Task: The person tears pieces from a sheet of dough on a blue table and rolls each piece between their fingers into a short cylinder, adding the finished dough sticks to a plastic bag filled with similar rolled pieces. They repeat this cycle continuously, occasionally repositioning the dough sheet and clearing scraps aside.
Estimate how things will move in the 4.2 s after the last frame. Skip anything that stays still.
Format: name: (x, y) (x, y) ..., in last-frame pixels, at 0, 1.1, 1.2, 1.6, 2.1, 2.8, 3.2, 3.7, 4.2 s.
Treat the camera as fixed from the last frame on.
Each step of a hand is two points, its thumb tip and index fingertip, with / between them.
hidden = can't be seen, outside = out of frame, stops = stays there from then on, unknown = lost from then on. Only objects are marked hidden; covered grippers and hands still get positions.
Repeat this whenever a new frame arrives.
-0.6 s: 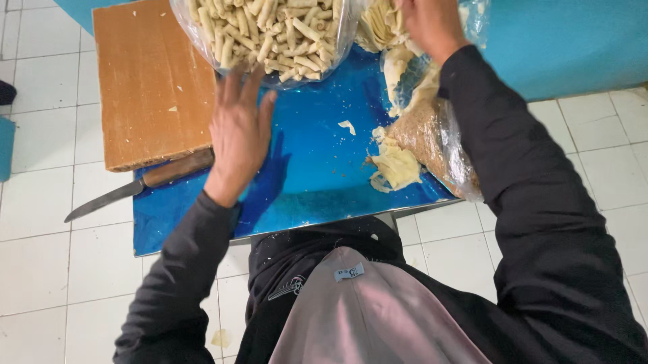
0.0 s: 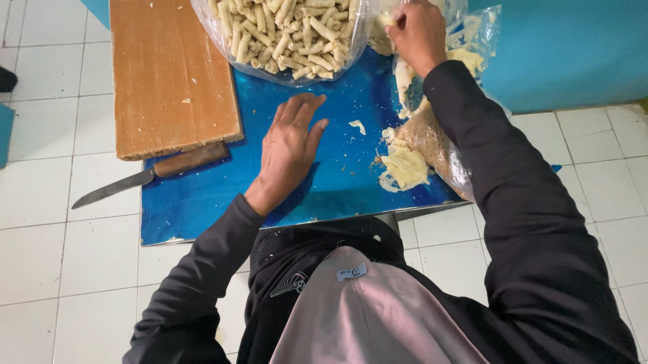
folded stack of pale dough sheets: hidden (379, 57) (366, 65) (337, 91) (323, 112) (283, 195) (371, 139) (316, 107) (262, 107)
clear plastic bag of dough sheets: (393, 24) hidden hidden (403, 21) (407, 33) stops
left hand: (325, 122)/(322, 96) (368, 62)/(372, 59) (351, 65)/(363, 63) (328, 99)/(338, 79) (295, 142)/(296, 124) (260, 173)/(273, 161) (241, 181)/(246, 164) (255, 185)/(232, 159) (337, 199)/(323, 157)

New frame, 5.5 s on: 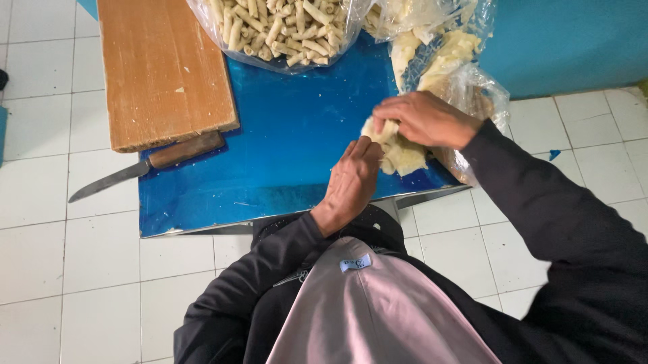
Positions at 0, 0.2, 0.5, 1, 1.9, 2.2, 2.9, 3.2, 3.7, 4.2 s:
folded stack of pale dough sheets: (381, 132) (370, 105) (327, 122) (313, 129) (287, 138) (288, 140) (268, 146) (272, 142) (286, 146) (292, 152)
thin translucent dough piece: hidden hidden hidden hidden (308, 119) (308, 119) (324, 101) (319, 138) (312, 130) (312, 130)
left hand: (377, 161)/(378, 154) (373, 161)/(365, 144) (320, 133)/(330, 123) (305, 137)/(320, 126) (273, 142)/(285, 130) (264, 145)/(275, 130) (250, 152)/(262, 140) (258, 152)/(267, 137) (284, 152)/(288, 140) (297, 154)/(293, 147)
right hand: (398, 115)/(380, 121) (393, 98)/(377, 92) (331, 116)/(320, 89) (323, 129)/(325, 123) (366, 95)/(358, 98) (342, 123)/(326, 128) (333, 112)/(333, 107) (328, 154)/(318, 151) (300, 150)/(298, 141) (311, 149)/(307, 150)

